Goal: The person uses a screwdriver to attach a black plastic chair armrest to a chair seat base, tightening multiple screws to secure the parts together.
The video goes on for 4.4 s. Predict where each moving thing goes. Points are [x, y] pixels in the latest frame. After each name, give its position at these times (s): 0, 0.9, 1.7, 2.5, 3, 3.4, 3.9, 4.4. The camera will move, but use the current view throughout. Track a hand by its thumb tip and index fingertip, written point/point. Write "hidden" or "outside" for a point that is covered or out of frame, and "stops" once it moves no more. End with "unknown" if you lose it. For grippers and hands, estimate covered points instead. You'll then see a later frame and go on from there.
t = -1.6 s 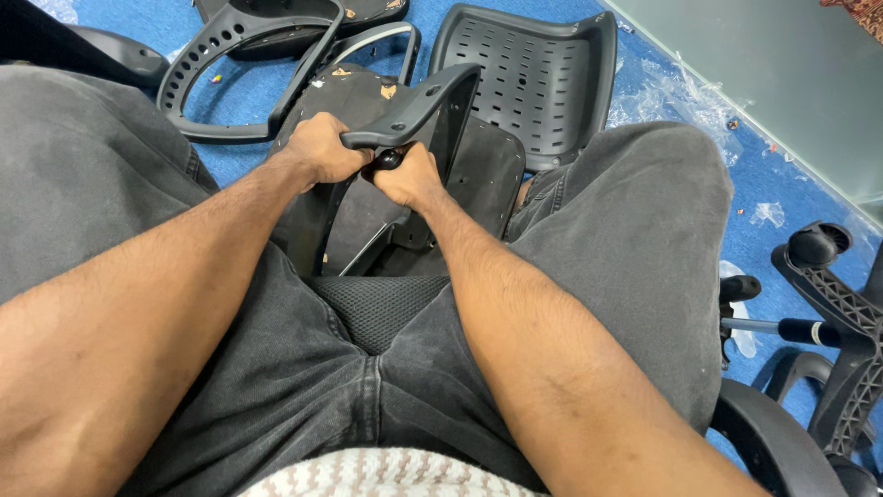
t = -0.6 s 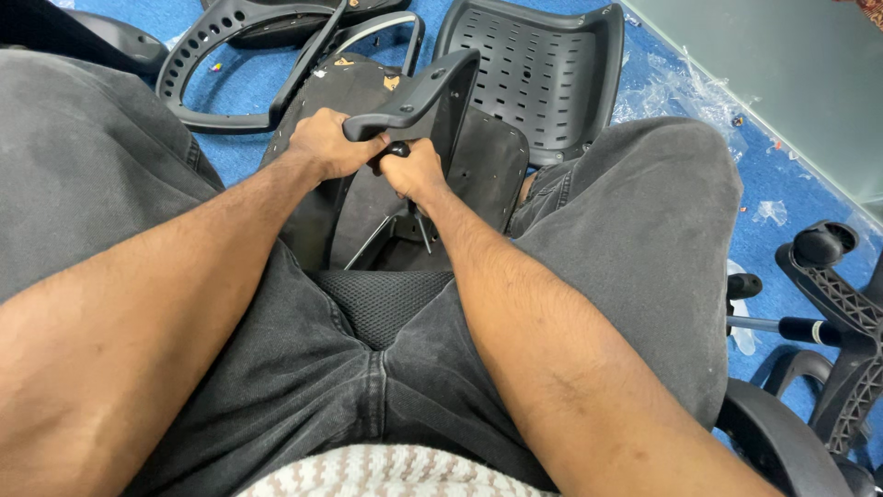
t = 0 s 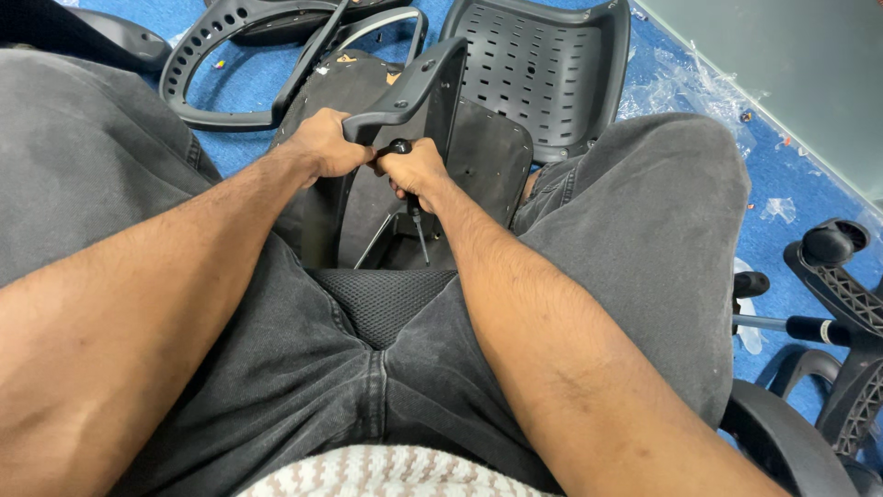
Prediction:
black plastic chair armrest: [406, 94] [412, 97] [412, 96] [412, 96] [407, 90] [403, 93] [340, 167] [340, 160]
black-handled screwdriver: [411, 196] [406, 195] [409, 198] [409, 198] [407, 198] [412, 204] [429, 161] [428, 152]
left hand: [375, 161]/[365, 141] [371, 159]/[365, 143] [371, 158]/[367, 146] [370, 156]/[366, 146] [382, 126]/[367, 142] [373, 132]/[359, 145] [318, 58]/[338, 79] [312, 52]/[341, 72]
right hand: [375, 164]/[383, 173] [375, 163]/[380, 173] [377, 163]/[374, 166] [371, 163]/[376, 165] [373, 155]/[377, 169] [365, 161]/[371, 171] [395, 103]/[394, 108] [391, 95]/[386, 94]

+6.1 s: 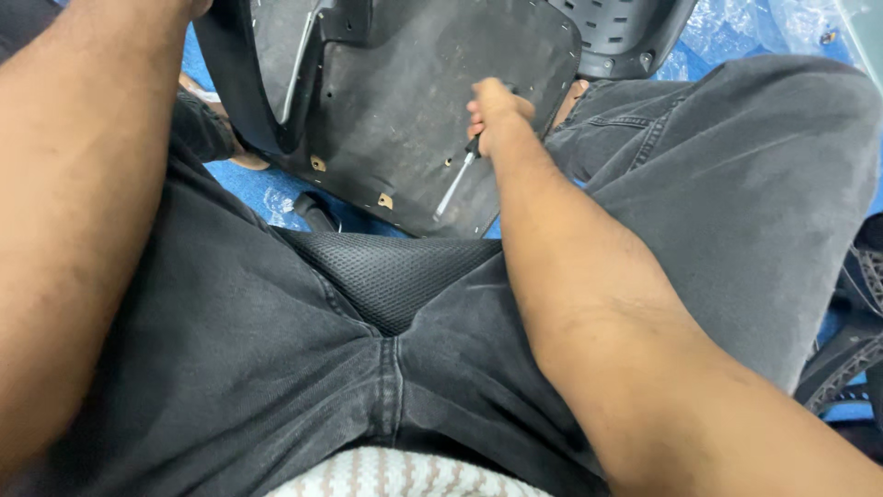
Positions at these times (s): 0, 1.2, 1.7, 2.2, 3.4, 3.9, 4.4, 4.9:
black plastic chair armrest: hidden hidden [251, 109] [368, 111] [456, 117] [455, 119] [440, 109] [436, 102]
black-handled screwdriver: [472, 149] [405, 80] [381, 109] [475, 67] [538, 33] [540, 32] outside outside
right hand: [479, 88]/[482, 99] [368, 56]/[363, 47] [346, 55]/[352, 49] outside [475, 21]/[475, 6] [481, 20]/[471, 12] outside outside

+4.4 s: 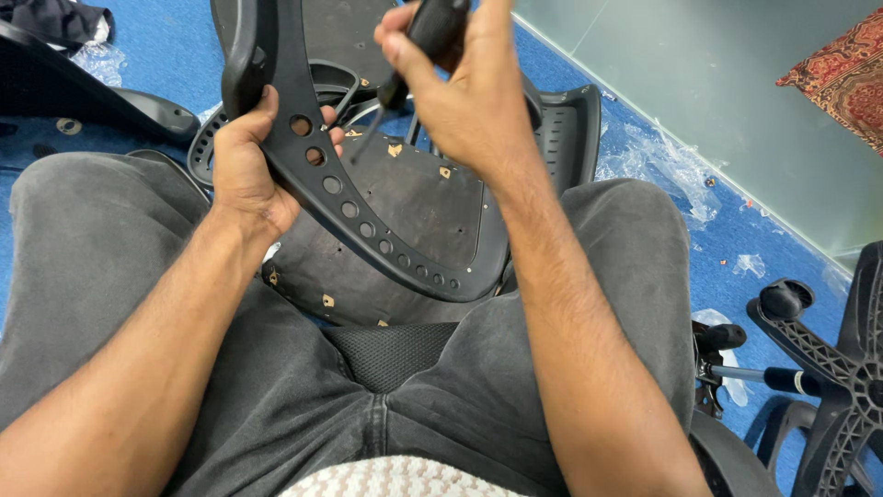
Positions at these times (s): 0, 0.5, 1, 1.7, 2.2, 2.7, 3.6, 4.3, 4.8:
black-handled screwdriver: [407, 69] [397, 52] [400, 54] [397, 58] [398, 57] [395, 60] [396, 67] [409, 68] [409, 69]
small screw: [324, 127] [321, 120] [324, 121] [325, 123] [326, 122] [331, 130] [334, 138] [344, 140] [345, 145]
left hand: [265, 84]/[306, 95] [260, 76]/[304, 89] [266, 79]/[307, 93] [273, 81]/[308, 95] [276, 77]/[307, 89] [322, 119]/[327, 113] [323, 121]/[338, 125] [318, 115]/[334, 118] [338, 135]/[340, 121]
right hand: [399, 44]/[426, 2] [405, 8]/outside [405, 8]/outside [397, 16]/outside [403, 10]/outside [396, 10]/[405, 1] [394, 14]/[397, 7] [421, 11]/[416, 3] [417, 16]/[418, 6]

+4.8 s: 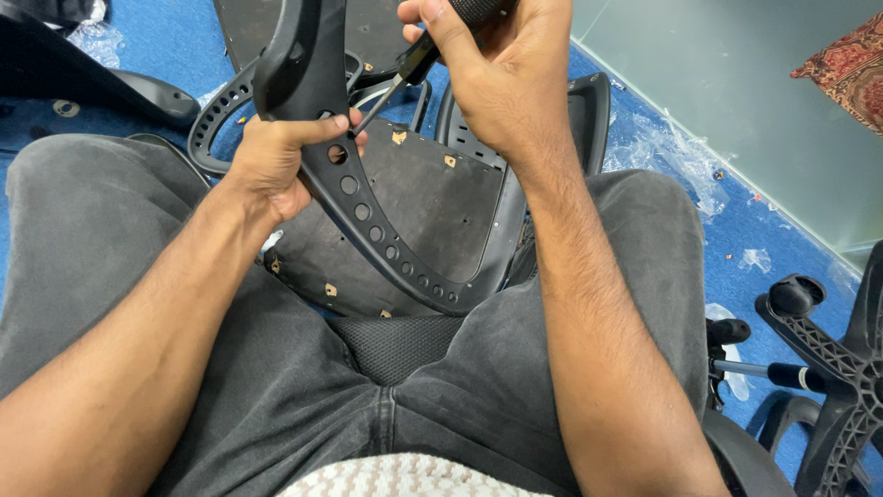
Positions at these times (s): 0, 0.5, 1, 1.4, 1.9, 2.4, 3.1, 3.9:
black-handled screwdriver: [419, 55] [411, 56] [407, 53] [408, 54] [411, 60] [452, 148] [395, 119] [404, 132]
left hand: [344, 123]/[346, 109] [344, 117]/[344, 107] [307, 68]/[339, 94] [304, 67]/[342, 96] [347, 102]/[360, 116] [335, 93]/[348, 103] [345, 98]/[354, 122] [304, 65]/[330, 86]
right hand: outside [416, 5]/outside [420, 18]/outside [433, 23]/[438, 27] [433, 21]/[439, 28] [380, 70]/[385, 80] [353, 113]/[352, 107] [349, 126]/[356, 127]

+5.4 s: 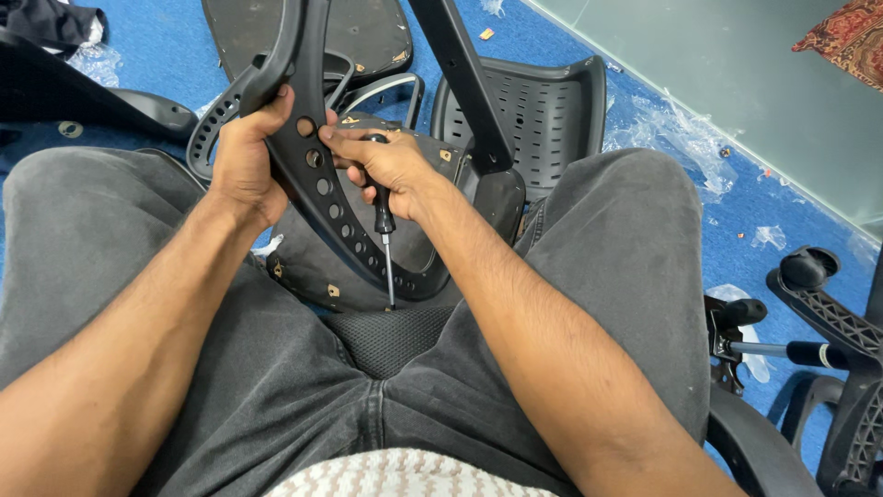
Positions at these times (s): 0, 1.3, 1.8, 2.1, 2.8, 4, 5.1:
black plastic chair armrest: [312, 186] [311, 180] [301, 178] [292, 195] [302, 196] [303, 196] [297, 199]
black-handled screwdriver: [384, 210] [376, 206] [418, 139] [448, 124] [412, 124] [408, 124] [403, 146]
small screw: [323, 130] [319, 122] [317, 133] [316, 139] [314, 153] stops
left hand: [280, 87]/[311, 98] [265, 76]/[313, 102] [261, 86]/[279, 102] [275, 120]/[283, 135] [286, 119]/[294, 129] [292, 116]/[298, 130] [293, 120]/[297, 135]
right hand: [324, 132]/[332, 144] [332, 100]/[322, 139] [394, 130]/[411, 106] [410, 92]/[426, 103] [425, 81]/[432, 97] [422, 79]/[428, 96] [422, 131]/[433, 122]

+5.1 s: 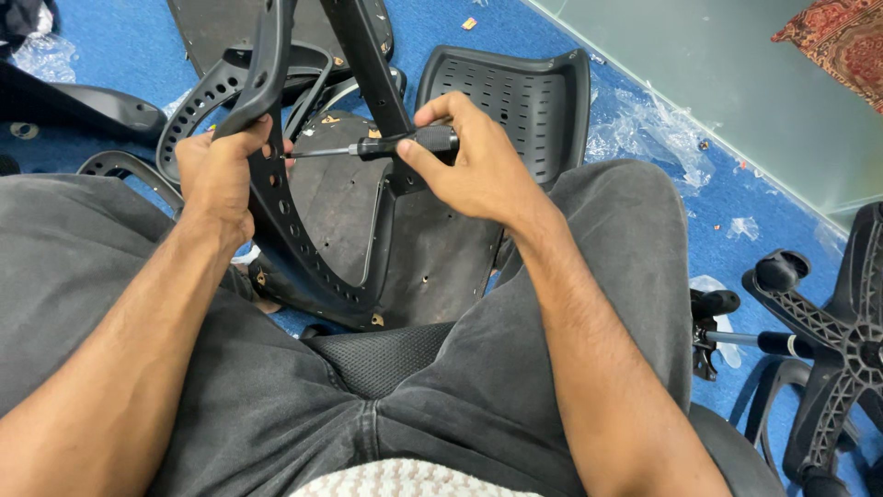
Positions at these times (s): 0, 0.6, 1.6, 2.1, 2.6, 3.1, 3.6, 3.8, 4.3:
black plastic chair armrest: [273, 200] [275, 198] [280, 202] [277, 200] [271, 208] [272, 210] stops
black-handled screwdriver: [384, 146] [381, 142] [389, 147] [394, 147] [379, 144] [385, 149] [386, 154] [388, 156] [390, 165]
left hand: [266, 116]/[271, 132] [261, 113]/[268, 129] [276, 120]/[280, 138] [275, 116]/[280, 133] [273, 124]/[276, 140] [273, 124]/[279, 139] [281, 130]/[286, 148] stops
right hand: [403, 131]/[414, 120] [417, 124]/[419, 127] [415, 123]/[441, 150] [422, 120]/[444, 141] [406, 142]/[417, 128] [411, 153]/[422, 140] [413, 172]/[428, 145] [416, 172]/[420, 141] [408, 148]/[421, 174]

